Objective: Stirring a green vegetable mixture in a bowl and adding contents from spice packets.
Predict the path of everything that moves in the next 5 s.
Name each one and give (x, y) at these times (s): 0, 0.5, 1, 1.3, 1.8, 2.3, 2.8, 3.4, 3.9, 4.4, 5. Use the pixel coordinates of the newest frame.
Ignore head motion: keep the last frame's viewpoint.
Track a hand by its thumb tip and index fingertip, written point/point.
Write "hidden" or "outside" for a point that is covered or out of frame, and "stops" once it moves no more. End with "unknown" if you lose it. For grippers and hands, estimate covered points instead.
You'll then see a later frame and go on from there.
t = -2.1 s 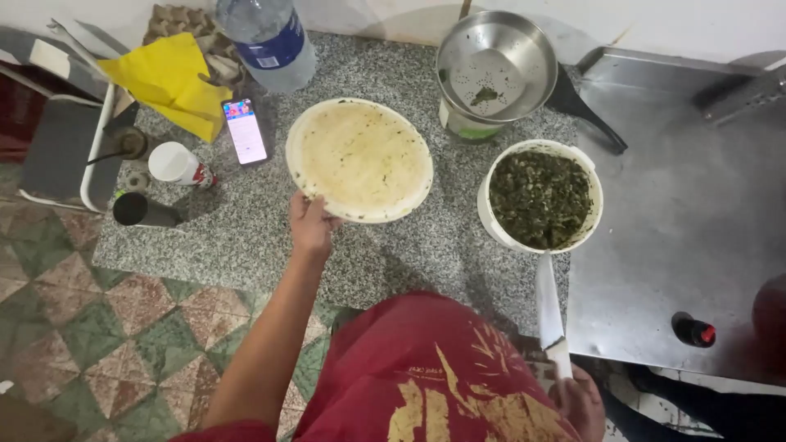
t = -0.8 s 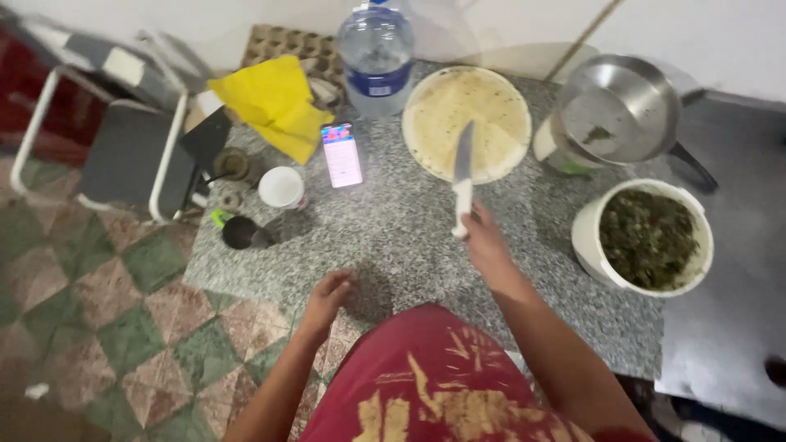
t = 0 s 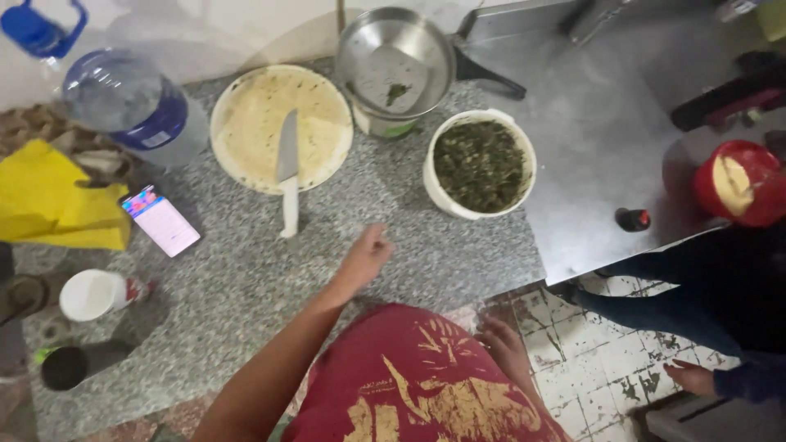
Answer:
white bowl of green vegetable mixture: (480, 165) (485, 165) (451, 206) (417, 226) (403, 232) stops
black plastic spatula: (479, 72) (479, 72) (485, 69) (495, 91) (516, 209) (392, 195) (346, 226) (396, 249) (374, 251) (345, 209) (322, 246)
left hand: (391, 245)/(387, 228) (464, 201)/(443, 192) (417, 238)/(394, 222) (366, 252)/(352, 232) (353, 247)/(345, 219) (356, 244)/(346, 216) (358, 245)/(345, 215) (353, 245)/(344, 217) (354, 246)/(341, 220) (359, 249)/(344, 225) (358, 247)/(346, 225)
right hand: (482, 332)/(479, 322) (556, 175)/(554, 167) (486, 94)/(493, 67) (501, 112)/(503, 101) (533, 243)/(519, 209) (440, 204)/(417, 193) (406, 207)/(385, 222) (462, 240)/(437, 241) (411, 249)/(407, 234) (348, 181)/(375, 195) (317, 234)/(352, 236)

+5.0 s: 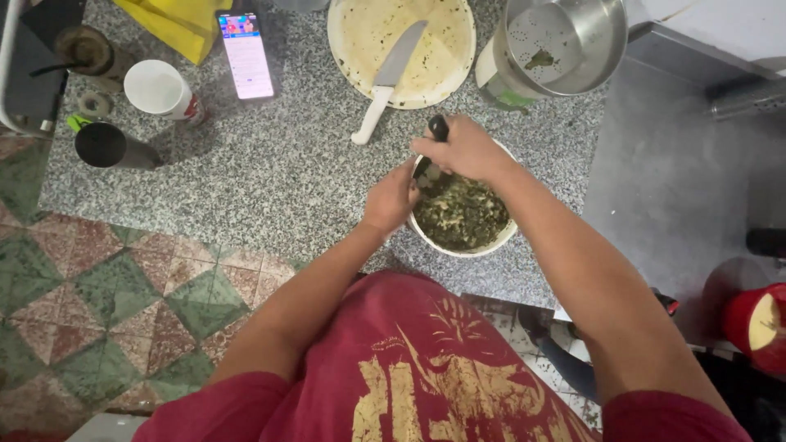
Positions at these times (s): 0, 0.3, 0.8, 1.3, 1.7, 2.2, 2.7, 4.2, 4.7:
black plastic spatula: (426, 161) (492, 181) (490, 217) (504, 235) (518, 244) (523, 251) (526, 255) (503, 159) (531, 203)
right hand: (409, 148)/(442, 169) (489, 164)/(496, 191) (530, 232)/(528, 249) (529, 236)/(521, 256) (553, 245)/(538, 270) (560, 254)/(546, 277) (562, 256)/(553, 283) (534, 185)/(528, 178) (547, 214)/(538, 206)

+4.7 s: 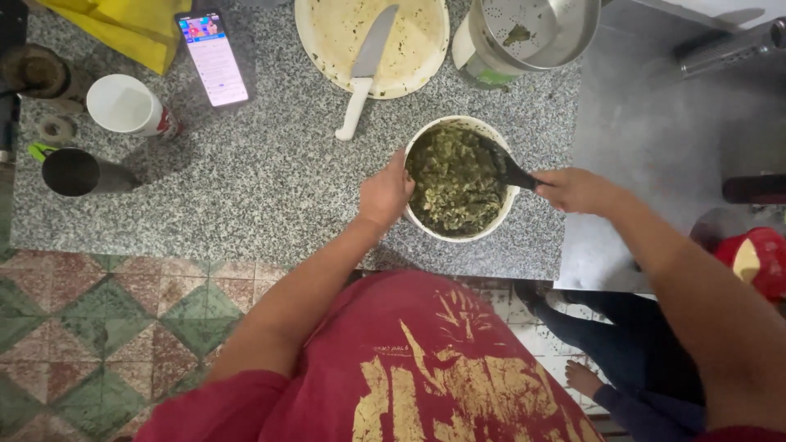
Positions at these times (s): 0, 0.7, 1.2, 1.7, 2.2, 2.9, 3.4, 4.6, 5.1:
black plastic spatula: (522, 179) (502, 208) (493, 212) (537, 224) (499, 197) (474, 135) (505, 174) (490, 213) (523, 234)
right hand: (539, 188)/(529, 181) (533, 239)/(507, 211) (517, 242)/(499, 224) (609, 256)/(545, 217) (526, 221)/(509, 206) (518, 145)/(505, 151) (526, 183)/(512, 174) (528, 250)/(505, 227) (565, 270)/(545, 252)

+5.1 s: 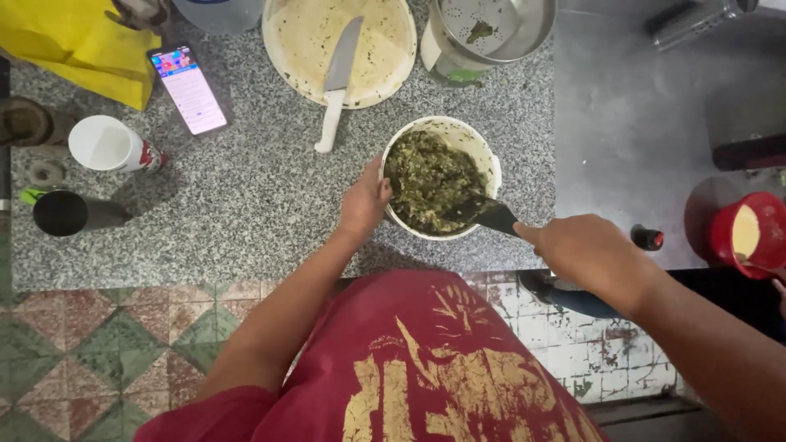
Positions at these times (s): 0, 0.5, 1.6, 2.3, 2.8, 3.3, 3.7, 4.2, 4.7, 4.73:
black plastic spatula: (508, 223) (480, 184) (511, 219) (507, 212) (503, 181) (488, 184) (501, 182) (476, 153) (493, 213) (493, 215)
right hand: (553, 254)/(532, 239) (522, 208)/(490, 188) (561, 247)/(532, 231) (551, 232)/(525, 229) (552, 201)/(524, 191) (537, 201)/(507, 193) (555, 196)/(529, 198) (509, 166)/(514, 174) (504, 214)/(516, 225) (504, 216)/(515, 227)

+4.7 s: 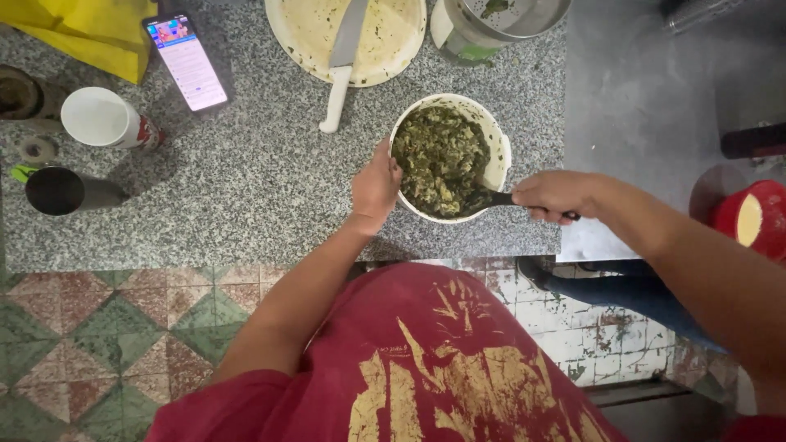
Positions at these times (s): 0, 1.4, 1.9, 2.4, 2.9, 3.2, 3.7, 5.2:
black plastic spatula: (502, 199) (462, 209) (473, 208) (495, 197) (497, 213) (505, 203) (500, 166) (464, 153)
left hand: (397, 167)/(388, 138) (385, 158)/(382, 139) (386, 158)/(382, 139) (389, 159)/(383, 138) (391, 160)/(384, 139) (388, 166)/(381, 142) (396, 176)/(384, 143) (401, 181)/(385, 165)
right hand: (515, 200)/(525, 211) (482, 235)/(467, 228) (496, 235)/(486, 206) (508, 218)/(499, 198) (506, 235)/(497, 226) (524, 246)/(526, 210) (519, 145)/(531, 165) (455, 143)/(483, 156)

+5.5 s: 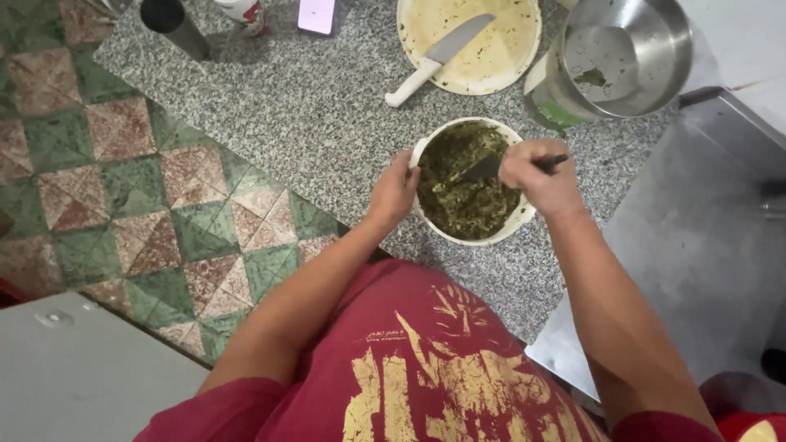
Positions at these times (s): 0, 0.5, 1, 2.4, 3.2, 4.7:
black plastic spatula: (495, 167) (454, 139) (512, 114) (530, 197) (501, 130) (492, 191)
right hand: (498, 161)/(515, 183) (446, 122)/(464, 139) (486, 100)/(506, 129) (555, 194)/(550, 225) (507, 96)/(513, 113) (506, 173)/(504, 197)

